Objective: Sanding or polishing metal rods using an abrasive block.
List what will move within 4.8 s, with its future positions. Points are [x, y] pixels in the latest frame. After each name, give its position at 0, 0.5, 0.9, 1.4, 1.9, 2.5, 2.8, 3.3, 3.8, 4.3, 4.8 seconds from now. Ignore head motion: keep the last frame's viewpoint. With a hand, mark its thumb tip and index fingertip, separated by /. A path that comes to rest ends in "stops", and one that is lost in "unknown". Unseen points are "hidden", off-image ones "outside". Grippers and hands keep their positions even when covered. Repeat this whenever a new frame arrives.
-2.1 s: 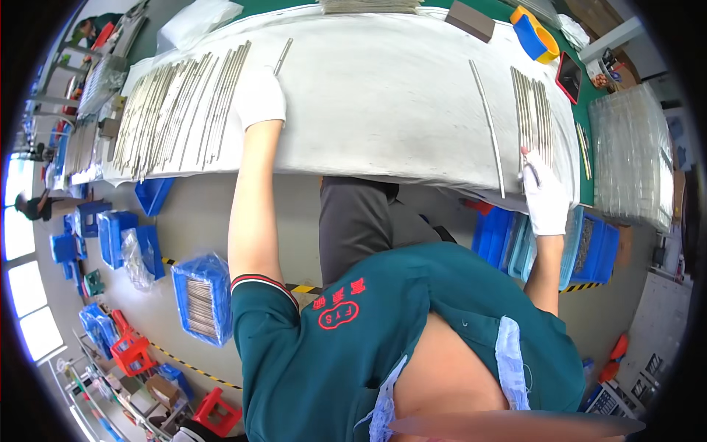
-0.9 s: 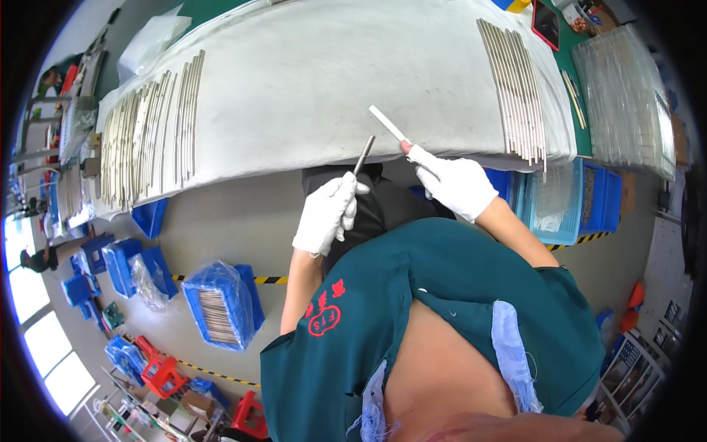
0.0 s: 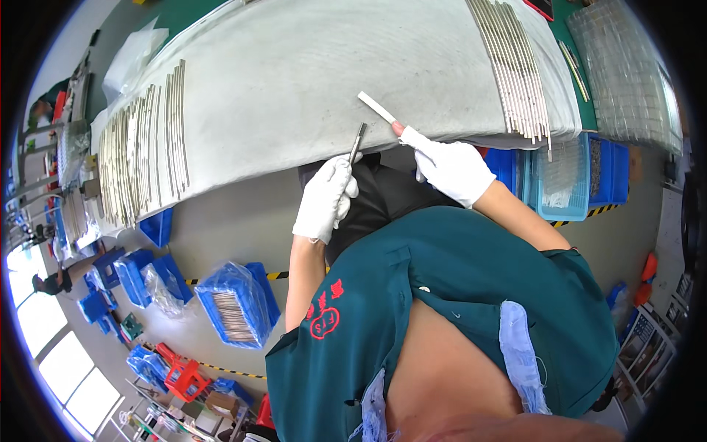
flat metal hand file: [378, 108] [371, 138] [365, 129] [368, 130] [375, 122] [364, 128] [369, 132] [360, 118] [374, 134] [360, 115] [380, 119]
thin metal rod: [340, 186] [336, 181] [334, 182] [335, 179] [338, 180] [340, 178] [340, 177] [341, 178] [344, 179] [343, 180] [355, 182]
left hand: [345, 161]/[358, 161] [345, 167]/[342, 159] [351, 168]/[346, 155] [349, 166]/[345, 155] [349, 165]/[348, 157] [351, 165]/[354, 155] [354, 166]/[364, 162] [353, 163]/[366, 160] [353, 162]/[366, 159] [354, 162]/[366, 158] [359, 158]/[371, 156]
right hand: [417, 159]/[398, 126] [425, 175]/[394, 149] [415, 166]/[389, 145] [417, 169]/[392, 143] [417, 170]/[398, 144] [413, 165]/[385, 142] [415, 168]/[389, 147] [409, 162]/[384, 137] [419, 170]/[395, 145] [408, 159]/[384, 133] [423, 163]/[404, 134]

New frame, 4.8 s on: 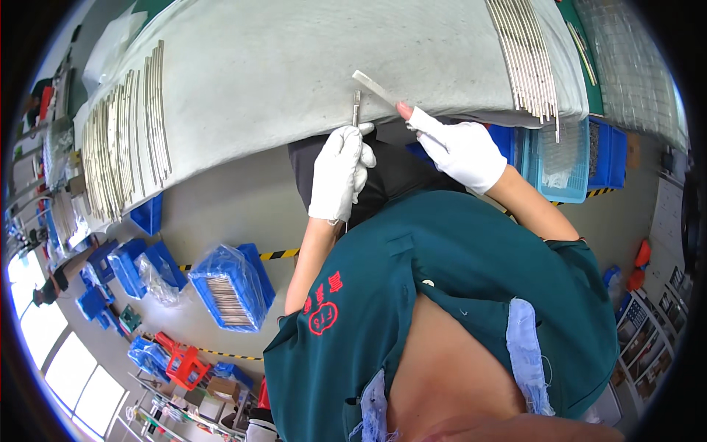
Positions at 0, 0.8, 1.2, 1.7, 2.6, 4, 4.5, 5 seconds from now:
flat metal hand file: [377, 90] [369, 88] [363, 90] [361, 94] [355, 82] [573, 20] [519, 11] [474, 10]
thin metal rod: [350, 158] [357, 158] [359, 155] [360, 156] [358, 156] [485, 24] [493, 36] [494, 35]
thin metal rod: [162, 106] [162, 106] [162, 106] [162, 106] [162, 106] [162, 106] [162, 106] [179, 93]
left hand: [354, 132]/[367, 130] [356, 129]/[374, 127] [358, 128]/[372, 124] [360, 129]/[375, 128] [360, 125]/[373, 126] [223, 105]/[201, 90] [192, 106]/[184, 105] [194, 49]/[195, 53]
right hand: [423, 137]/[403, 106] [410, 143]/[390, 104] [411, 145]/[390, 108] [413, 144]/[384, 112] [405, 141]/[379, 106] [545, 67]/[520, 53] [511, 86]/[511, 70] [476, 65]/[462, 40]

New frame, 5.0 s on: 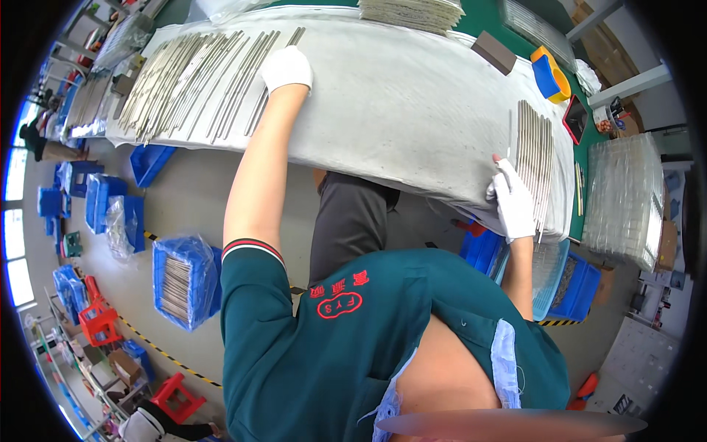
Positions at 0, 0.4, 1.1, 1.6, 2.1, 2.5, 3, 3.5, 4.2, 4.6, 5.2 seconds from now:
flat metal hand file: [509, 137] [467, 120] [429, 159] [423, 164] [420, 180] [415, 184] [415, 164] [421, 168] [424, 165] [414, 176] [413, 179]
thin metal rod: [275, 81] [273, 75] [363, 190] [364, 192] [360, 200] [360, 202] [360, 201] [361, 201] [373, 200] stops
left hand: [299, 56]/[295, 59] [296, 53]/[287, 57] [376, 183]/[378, 194] [377, 184]/[382, 189] [383, 187]/[386, 189] [383, 195]/[387, 189] [384, 196]/[389, 190] [381, 194]/[386, 192] [386, 193]/[390, 194] stops
right hand: [494, 178]/[491, 156] [471, 175]/[475, 144] [449, 207]/[445, 177] [440, 215]/[437, 183] [443, 228]/[433, 204] [436, 225]/[423, 203] [437, 221]/[430, 204] [437, 225]/[429, 197] [434, 222]/[431, 193] [436, 222]/[426, 194] [434, 223]/[422, 196]

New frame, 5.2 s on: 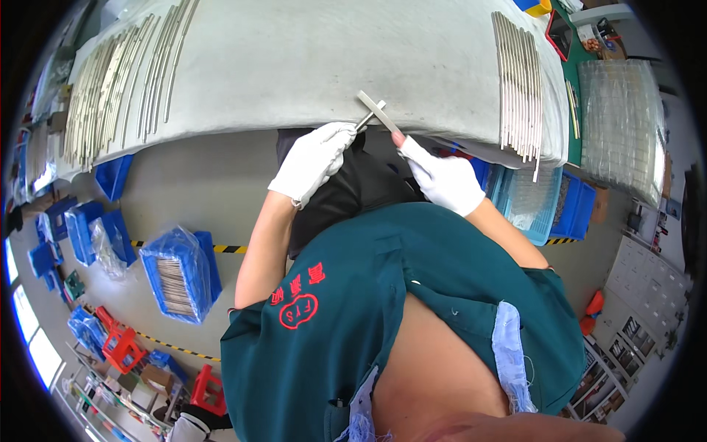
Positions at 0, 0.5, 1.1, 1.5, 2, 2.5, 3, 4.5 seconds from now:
flat metal hand file: [378, 113] [383, 109] [388, 85] [378, 100] [376, 78] [374, 88] [558, 66] [400, 85]
thin metal rod: [331, 155] [335, 155] [356, 153] [356, 159] [357, 156] [398, 158] [494, 51] [499, 72]
thin metal rod: [176, 56] [176, 56] [176, 56] [176, 56] [176, 56] [176, 56] [176, 56] [304, 154]
left hand: [350, 135]/[358, 135] [352, 135]/[360, 135] [370, 129]/[381, 134] [369, 129]/[378, 132] [368, 130]/[378, 131] [391, 163]/[394, 174] [209, 70]/[185, 62] [330, 142]/[329, 134]
right hand: [411, 159]/[392, 132] [415, 155]/[397, 129] [409, 152]/[403, 111] [401, 156]/[391, 116] [396, 152]/[387, 110] [400, 145]/[382, 136] [523, 113]/[515, 102] [421, 149]/[414, 109]

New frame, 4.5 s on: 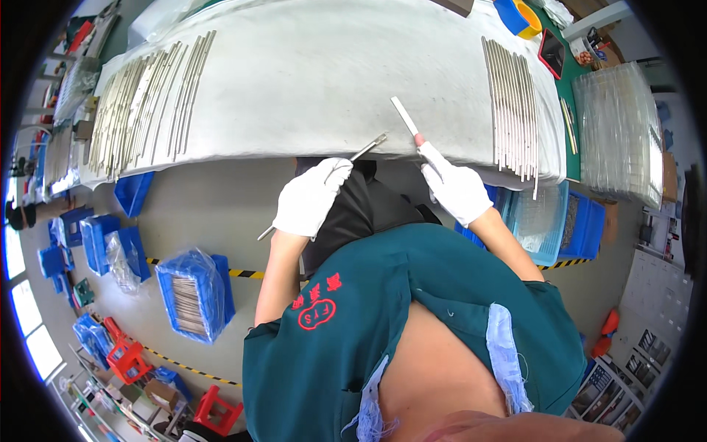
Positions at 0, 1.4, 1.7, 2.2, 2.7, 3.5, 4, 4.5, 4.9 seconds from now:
flat metal hand file: [405, 117] [392, 131] [362, 128] [380, 149] [385, 119] [368, 124] [375, 116] [375, 132] [394, 109]
thin metal rod: [320, 181] [337, 181] [339, 180] [343, 183] [341, 181] [359, 188] [369, 183] [362, 188] [361, 181]
left hand: [343, 171]/[342, 164] [342, 180]/[347, 165] [348, 178]/[352, 172] [350, 179]/[357, 175] [353, 180]/[361, 178] [368, 167]/[372, 164] [380, 159]/[387, 157] [371, 160]/[379, 158] [371, 160]/[382, 161]
right hand: [426, 176]/[419, 139] [421, 187]/[406, 158] [407, 180]/[386, 154] [414, 189]/[394, 162] [414, 175]/[402, 145] [401, 176]/[385, 145] [402, 169]/[392, 136] [406, 182]/[394, 147] [408, 162]/[403, 131]

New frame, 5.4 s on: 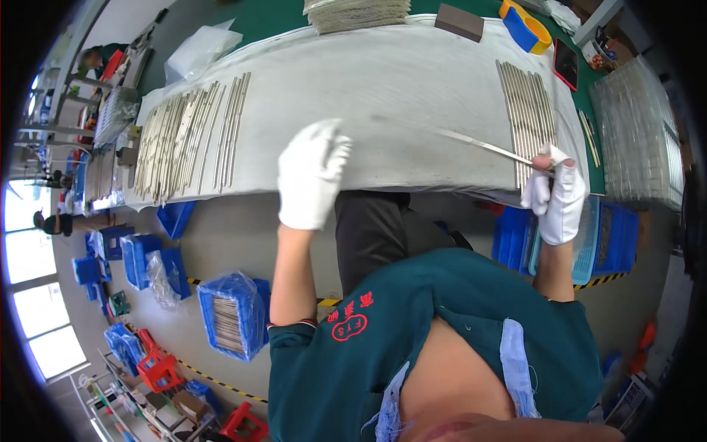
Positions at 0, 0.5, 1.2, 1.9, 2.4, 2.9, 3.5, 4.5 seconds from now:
flat metal hand file: [460, 133] [498, 126] [446, 77] [499, 71] [426, 143] [411, 183] [411, 175] [417, 180]
thin metal rod: [473, 141] [492, 115] [477, 115] [514, 125] stops
thin metal rod: [236, 128] [239, 128] [305, 126] [317, 144] [357, 207] [354, 221] [355, 222] [367, 221]
left hand: [347, 142]/[337, 123] [256, 121]/[239, 114] [306, 113]/[315, 106] [323, 114]/[332, 113] [375, 192]/[375, 188] [385, 201]/[384, 195] [386, 198]/[382, 198] [391, 204]/[392, 194]
right hand: [570, 158]/[531, 155] [506, 183]/[508, 158] [452, 129]/[440, 112] [499, 126]/[495, 99] [453, 188]/[442, 162] [451, 219]/[432, 196] [449, 216]/[430, 191] [455, 220]/[434, 198]

